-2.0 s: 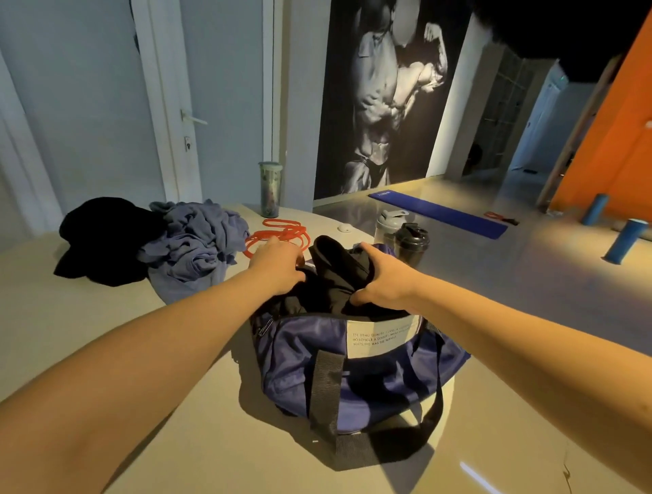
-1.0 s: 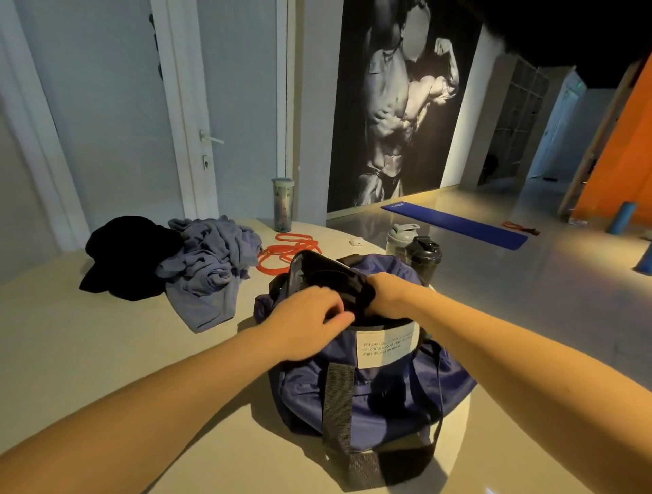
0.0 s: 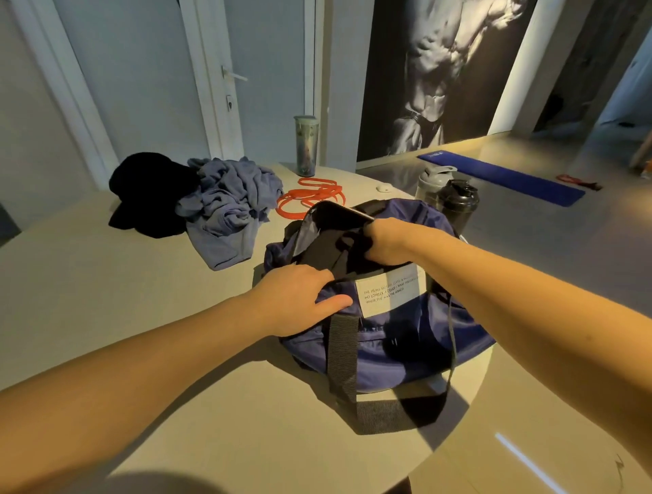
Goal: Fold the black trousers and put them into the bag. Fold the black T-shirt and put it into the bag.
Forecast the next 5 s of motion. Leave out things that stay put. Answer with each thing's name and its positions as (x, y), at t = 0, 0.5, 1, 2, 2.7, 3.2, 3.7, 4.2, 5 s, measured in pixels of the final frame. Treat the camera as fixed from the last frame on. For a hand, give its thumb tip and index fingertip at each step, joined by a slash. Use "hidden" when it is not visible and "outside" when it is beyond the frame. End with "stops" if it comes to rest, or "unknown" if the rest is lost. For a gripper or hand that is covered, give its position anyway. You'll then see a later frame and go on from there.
navy duffel bag: (372, 300) (379, 308) (396, 313) (285, 321) stops
black T-shirt with grey shoulder stripes: (153, 188) (153, 188) (153, 188) (137, 190) (121, 158) (34, 90) outside outside (29, 233)
left hand: (348, 295)/(326, 289) (343, 292)/(317, 295) (328, 280)/(318, 277) (97, 209)/(94, 222) (53, 102)/(66, 102) outside outside outside outside
right hand: (366, 249)/(365, 246) (337, 258)/(332, 246) (359, 221)/(356, 223) (158, 183)/(156, 173) (108, 99)/(92, 103) outside outside outside outside

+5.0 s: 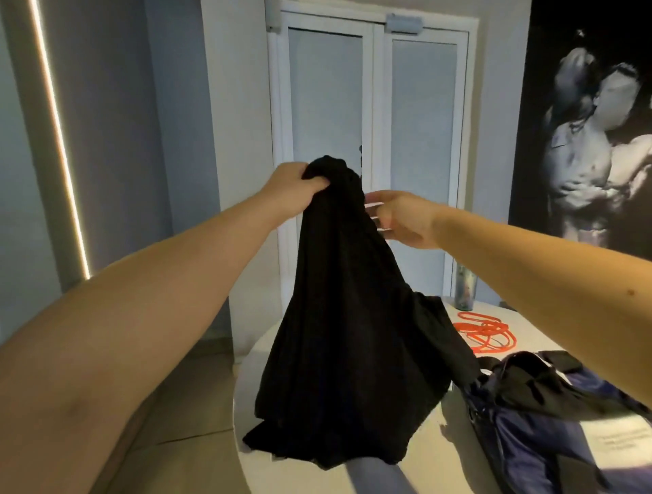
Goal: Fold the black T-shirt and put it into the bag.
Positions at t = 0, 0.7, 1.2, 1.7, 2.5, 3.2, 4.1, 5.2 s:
black T-shirt with grey shoulder stripes: (341, 341) (303, 312) (303, 311) (315, 359) (348, 477) (338, 459) (340, 461) (340, 474)
left hand: (328, 179)/(326, 186) (229, 185)/(209, 183) (232, 223)/(215, 227) (291, 304)/(291, 300) (380, 432)/(384, 441) (317, 388)/(314, 382) (326, 394)/(311, 391) (324, 415)/(310, 418)
right hand: (379, 233)/(355, 210) (382, 263)/(384, 258) (405, 199)/(409, 205) (384, 221)/(383, 224) (429, 367)/(418, 362) (423, 395)/(420, 389) (384, 347)/(391, 340) (406, 411)/(407, 407)

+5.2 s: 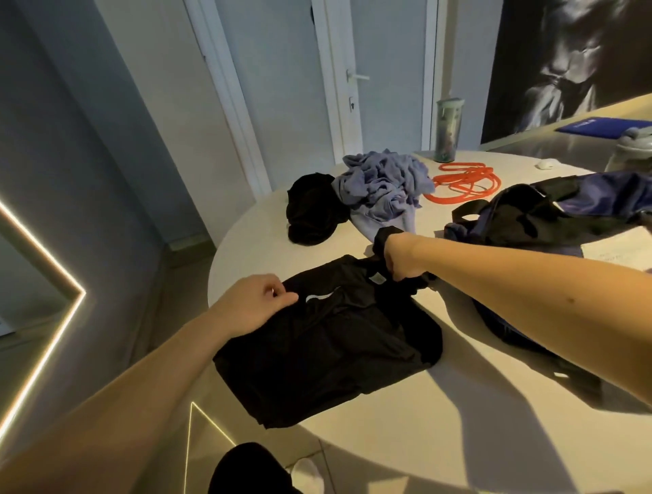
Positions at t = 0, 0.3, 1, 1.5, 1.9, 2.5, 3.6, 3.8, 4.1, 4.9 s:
black T-shirt with grey shoulder stripes: (326, 341) (334, 344) (333, 343) (315, 311) (306, 326) (295, 315) (264, 226) (253, 239) (257, 250) (232, 288)
left hand: (299, 293)/(286, 299) (307, 303)/(303, 305) (288, 303)/(279, 302) (197, 195)/(211, 208) (254, 239)/(247, 230) (181, 128)/(194, 160) (155, 28)/(154, 16) (93, 84)/(133, 85) (116, 95)/(131, 129) (85, 53)/(97, 45)
right hand: (389, 271)/(389, 267) (379, 274)/(397, 274) (391, 224)/(391, 236) (369, 161)/(371, 179) (366, 190)/(367, 200) (330, 255)/(330, 253) outside/(295, 20) outside/(316, 8) (331, 47)/(327, 40) (358, 82)/(344, 90)

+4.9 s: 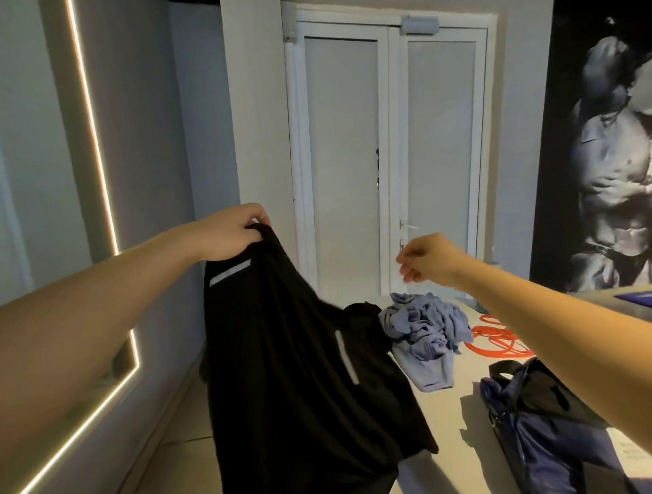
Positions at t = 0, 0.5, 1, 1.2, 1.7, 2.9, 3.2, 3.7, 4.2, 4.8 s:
black T-shirt with grey shoulder stripes: (301, 392) (291, 381) (279, 338) (291, 317) (294, 327) (274, 338) (291, 339) (342, 290) (350, 393) (368, 425)
left hand: (264, 235)/(272, 232) (289, 218)/(272, 228) (229, 187)/(220, 182) (226, 140)/(201, 137) (201, 132)/(192, 156) (222, 140)/(188, 160) (217, 155)/(206, 175) (202, 74)/(185, 98) (289, 263)/(275, 263) (320, 317)/(317, 317)
right hand: (411, 262)/(401, 264) (323, 367)/(315, 350) (364, 242)/(373, 233) (362, 209)/(353, 204) (383, 200)/(375, 209) (402, 246)/(398, 237) (436, 170)/(421, 176) (462, 22)/(453, 43) (415, 242)/(418, 250) (408, 308)/(409, 303)

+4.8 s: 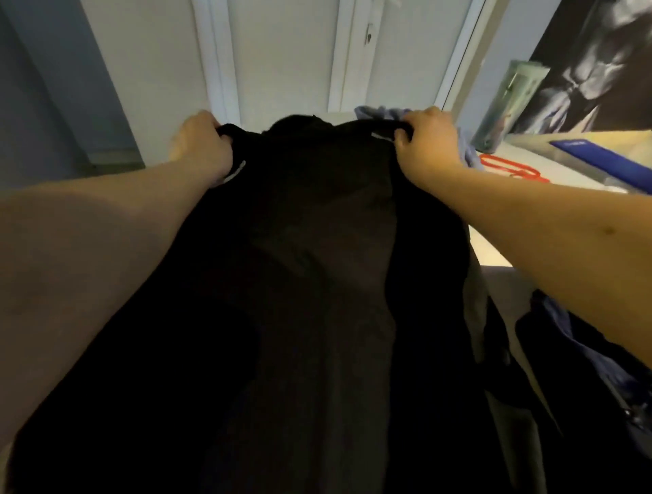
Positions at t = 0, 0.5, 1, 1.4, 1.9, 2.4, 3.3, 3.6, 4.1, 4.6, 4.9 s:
black T-shirt with grey shoulder stripes: (306, 316) (306, 349) (308, 470) outside outside outside (356, 372) (379, 416) (430, 487) outside (376, 418)
left hand: (223, 135)/(216, 134) (230, 190)/(234, 171) outside outside outside outside (142, 338)/(168, 332) (251, 385)/(256, 377) outside/(280, 461) outside (121, 333)/(116, 336)
right hand: (401, 129)/(401, 121) (401, 153)/(396, 131) outside outside outside outside outside outside outside outside (293, 431)/(288, 443)

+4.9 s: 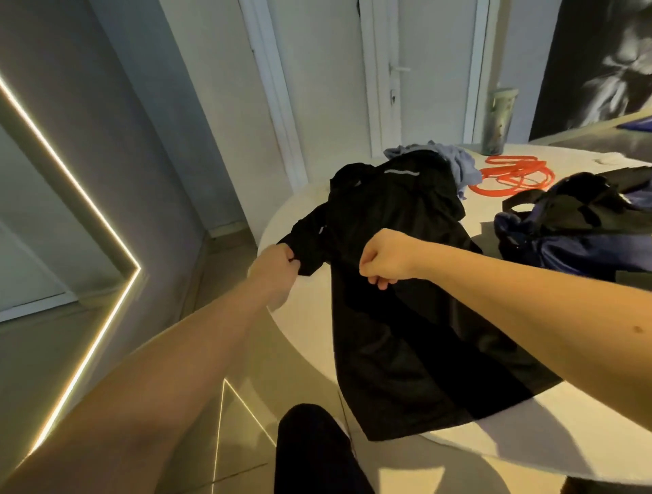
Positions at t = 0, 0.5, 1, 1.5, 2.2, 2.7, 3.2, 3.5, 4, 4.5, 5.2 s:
black T-shirt with grey shoulder stripes: (413, 295) (403, 284) (393, 265) (406, 267) (413, 269) (410, 292) (400, 276) (407, 277) (421, 287) (418, 297) (427, 292)
left hand: (293, 261)/(290, 265) (272, 251)/(263, 254) (299, 181)/(302, 191) (314, 211)/(316, 221) (320, 191)/(314, 189) (339, 241)/(335, 228) (408, 364)/(394, 354) (430, 396)/(422, 392) (430, 452)/(416, 393) (358, 420)/(383, 403) (494, 325)/(496, 321)
right hand: (365, 268)/(364, 275) (313, 233)/(307, 227) (298, 205)/(297, 189) (343, 163)/(338, 158) (369, 177)/(366, 160) (365, 220)/(358, 215) (381, 307)/(393, 313) (403, 339)/(402, 332) (408, 344)/(404, 328) (392, 381)/(374, 376) (553, 370)/(556, 338)

